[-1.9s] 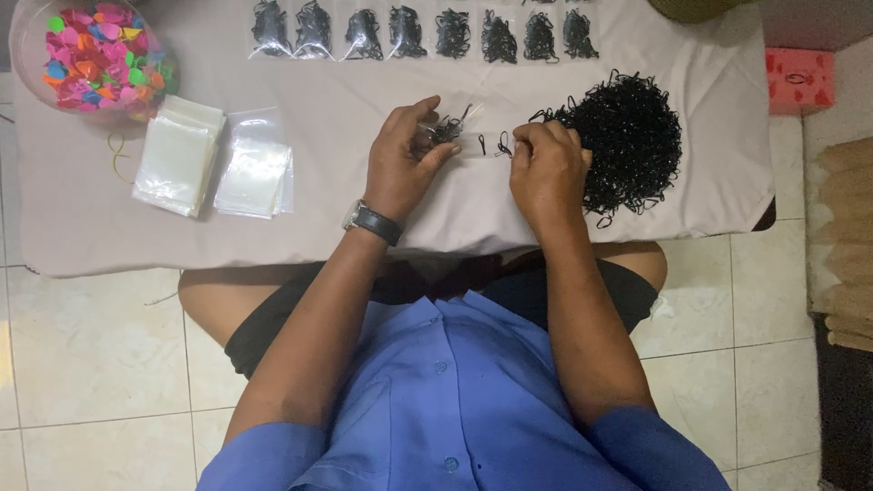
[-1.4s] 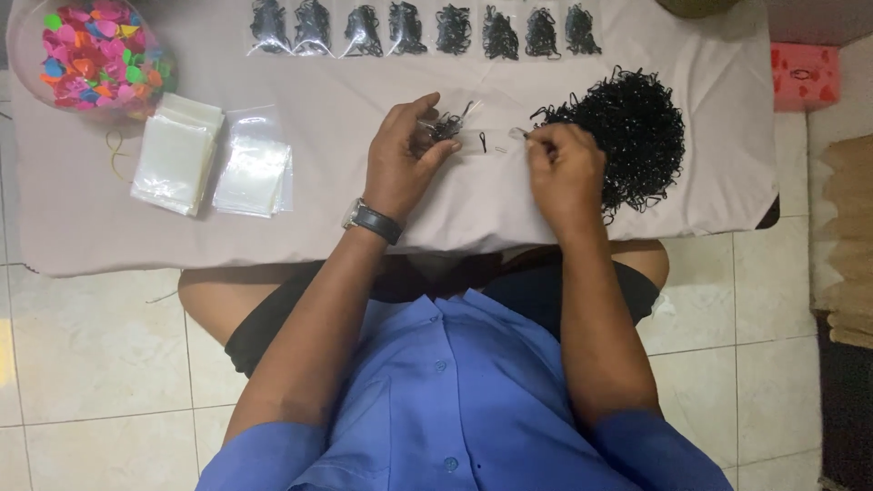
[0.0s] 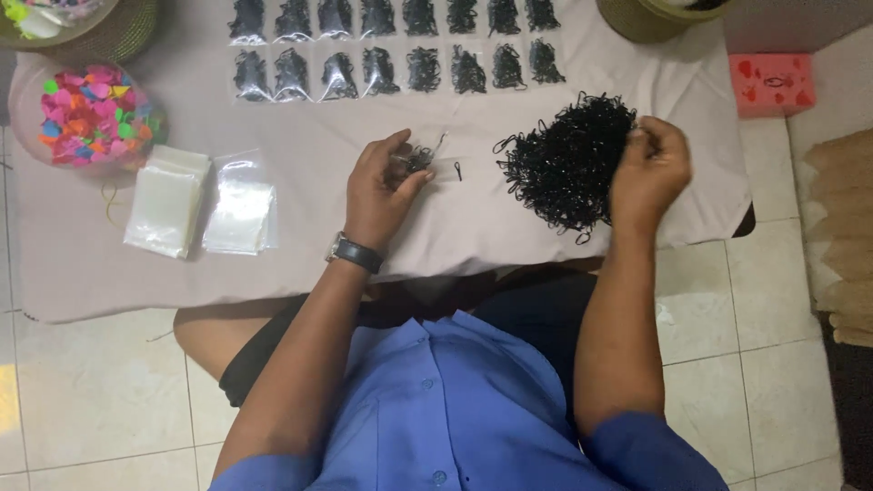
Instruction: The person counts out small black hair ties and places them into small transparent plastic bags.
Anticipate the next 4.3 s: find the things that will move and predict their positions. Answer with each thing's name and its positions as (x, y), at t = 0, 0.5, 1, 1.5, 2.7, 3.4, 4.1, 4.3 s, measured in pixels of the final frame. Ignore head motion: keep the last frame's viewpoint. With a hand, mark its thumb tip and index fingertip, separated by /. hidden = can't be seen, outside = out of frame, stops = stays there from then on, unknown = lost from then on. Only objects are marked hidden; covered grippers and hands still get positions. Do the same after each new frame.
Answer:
small black hair tie: (457, 170) (457, 170) (457, 170) (457, 139) hidden hidden hidden hidden
pinch of black hair ties: hidden hidden hidden hidden (559, 168) (449, 130) (420, 133) (431, 144)
right hand: (636, 135)/(639, 123) (717, 129)/(712, 115) (514, 166)/(515, 158) (465, 143)/(465, 144) (548, 170)/(556, 161) (454, 122)/(457, 112) (428, 133)/(422, 130) (429, 131)/(423, 128)

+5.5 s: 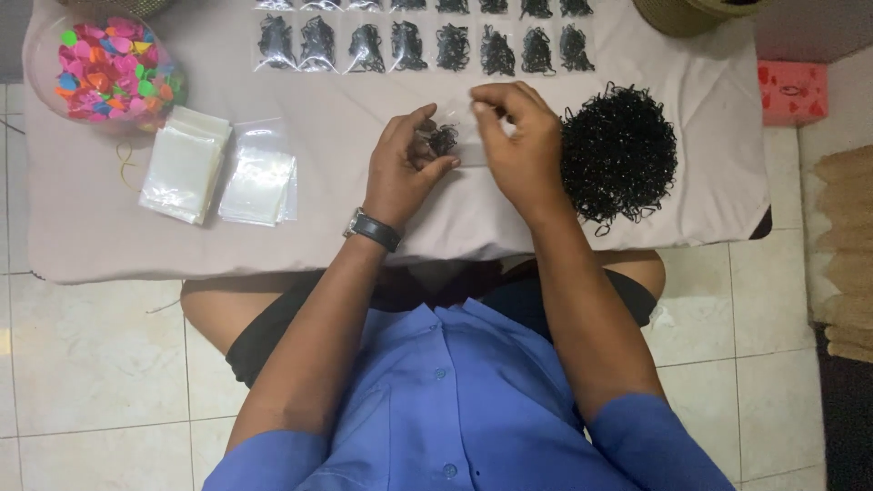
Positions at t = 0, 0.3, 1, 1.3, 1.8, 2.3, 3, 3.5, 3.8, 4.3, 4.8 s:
pinch of black hair ties: hidden hidden hidden (578, 156) (548, 124) (470, 111) hidden hidden hidden hidden hidden
pinch of black hair ties: hidden hidden hidden hidden hidden hidden hidden hidden (571, 139) (463, 118) (462, 113)
right hand: (476, 106)/(471, 95) (569, 148)/(589, 130) (563, 172)/(576, 155) (577, 159)/(581, 147) (555, 131)/(557, 122) (475, 108)/(472, 98) (509, 153)/(514, 130) (556, 158)/(561, 147) (568, 143)/(571, 138) (467, 108)/(468, 108) (468, 106)/(462, 98)

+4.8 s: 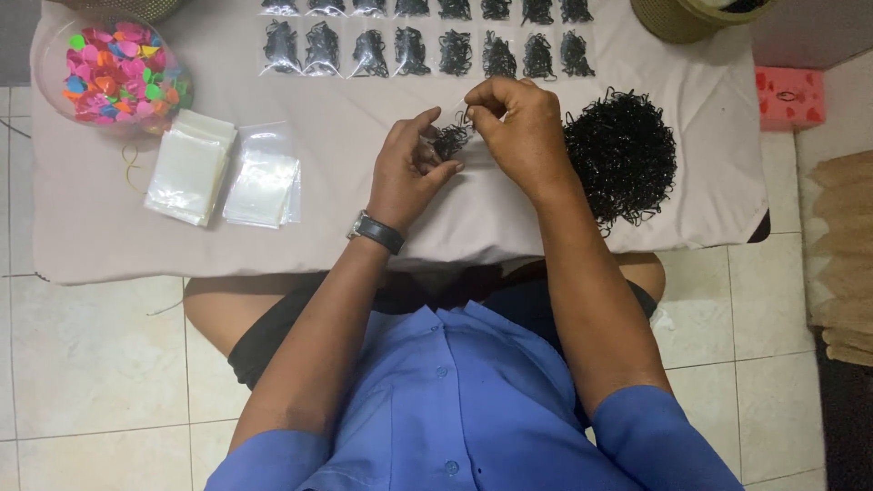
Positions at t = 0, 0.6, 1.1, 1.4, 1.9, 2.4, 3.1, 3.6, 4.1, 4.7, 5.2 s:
small clear plastic bag of black hair ties: (447, 140) (448, 138) (452, 138) (453, 138) (452, 137) (454, 140) (448, 150) (449, 150) (449, 154) (457, 156) (459, 162)
pinch of black hair ties: hidden hidden (578, 161) (545, 127) (469, 111) hidden hidden hidden hidden hidden hidden
left hand: (457, 166)/(439, 109) (458, 166)/(438, 109) (460, 163)/(435, 108) (460, 164)/(436, 108) (459, 166)/(437, 108) (455, 162)/(435, 110) (454, 164)/(446, 128) (457, 166)/(448, 122) (453, 167)/(446, 119) (451, 168)/(447, 126) (455, 164)/(455, 150)
right hand: (472, 111)/(466, 102) (493, 102)/(475, 89) (576, 166)/(577, 161) (549, 127)/(550, 119) (483, 106)/(472, 99) (465, 143)/(460, 116) (453, 179)/(459, 138) (463, 169)/(465, 133) (465, 168)/(468, 131) (467, 166)/(470, 132) (467, 166)/(476, 129)

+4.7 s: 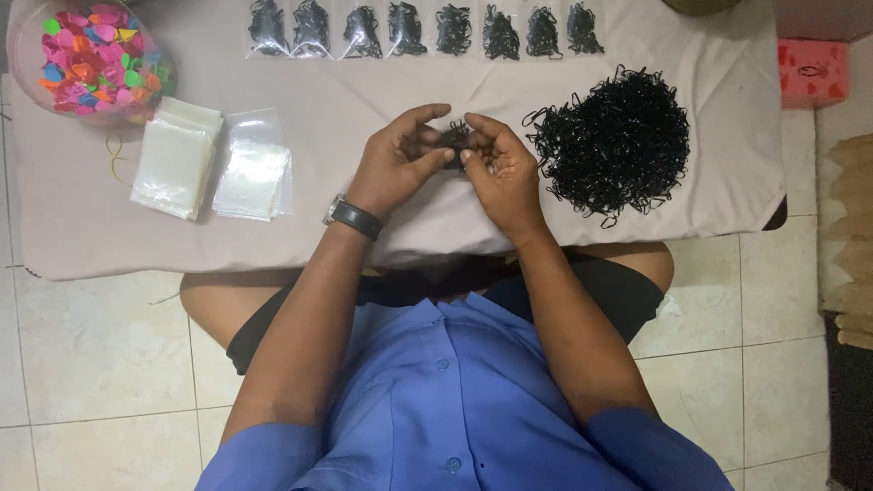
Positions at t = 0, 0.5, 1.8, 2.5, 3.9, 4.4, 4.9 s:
left hand: (448, 154)/(443, 110) (452, 151)/(452, 135) (449, 157)/(455, 124) (451, 163)/(458, 122) (452, 163)/(452, 127) (450, 161)/(449, 119) (449, 154)/(440, 114)
right hand: (464, 153)/(467, 116) (464, 152)/(474, 113) (466, 156)/(465, 138) (465, 162)/(464, 147) (471, 142)/(472, 104) (476, 144)/(468, 119) (468, 150)/(465, 126)

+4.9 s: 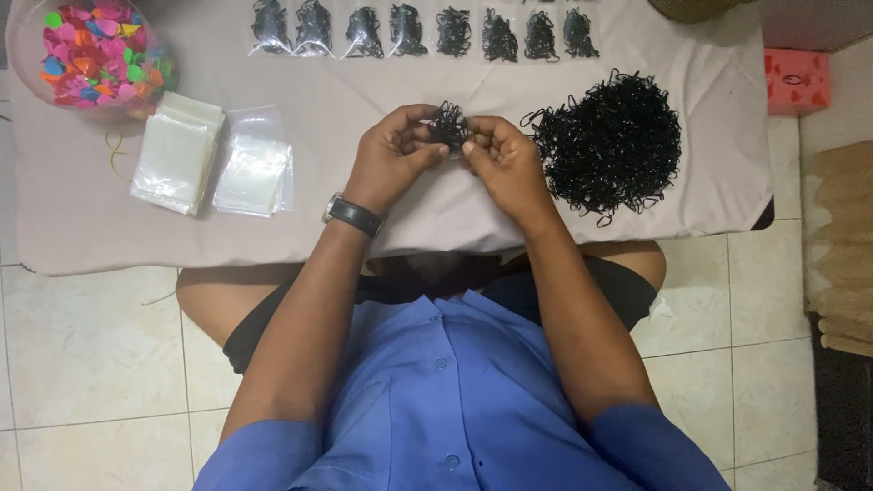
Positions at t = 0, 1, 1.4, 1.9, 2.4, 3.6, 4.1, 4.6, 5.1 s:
small clear plastic bag of black hair ties: (447, 128) (429, 93) outside outside outside stops
left hand: (448, 151)/(440, 112) (413, 109)/(412, 96) outside outside outside outside (347, 88)/(340, 56) (266, 184)/(264, 171) (255, 173)/(256, 173)
right hand: (467, 148)/(464, 124) (466, 177)/(465, 156) (463, 183)/(462, 169) (463, 174)/(462, 161) (465, 175)/(463, 162) (470, 178)/(466, 167) (472, 178)/(465, 170) stops

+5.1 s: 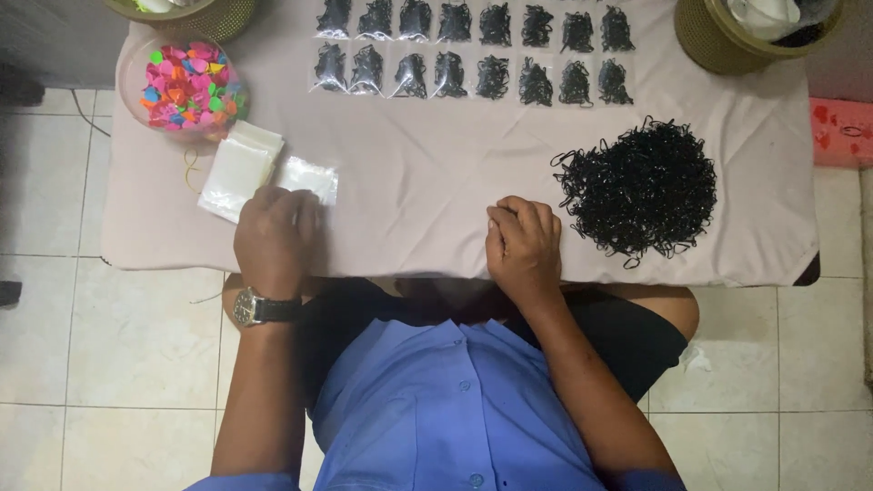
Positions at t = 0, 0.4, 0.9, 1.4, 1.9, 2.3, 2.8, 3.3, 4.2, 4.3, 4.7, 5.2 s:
small clear plastic bag: (307, 185) (398, 230) (475, 219) (484, 215) (475, 222) (483, 225) (472, 205) (473, 164) (477, 161) (477, 161) (474, 162) (468, 160)
pinch of black hair ties: hidden hidden hidden hidden hidden hidden hidden (630, 185) (504, 151) (502, 151) (500, 146) hidden
left hand: (305, 199)/(305, 200) (397, 195)/(387, 191) (472, 225)/(464, 191) (478, 220)/(473, 197) (484, 246)/(468, 172) (498, 251)/(482, 171) (487, 214)/(478, 165) (490, 171)/(477, 127) stops
right hand: (496, 220)/(490, 214) (467, 222)/(464, 209) (489, 212)/(489, 230) (498, 216)/(507, 197) (489, 232)/(478, 205) (495, 225)/(476, 210) (570, 206)/(573, 184) (627, 187)/(629, 179) (505, 140)/(495, 136) (503, 139)/(495, 135) (507, 142)/(496, 125) (533, 133)/(528, 123)

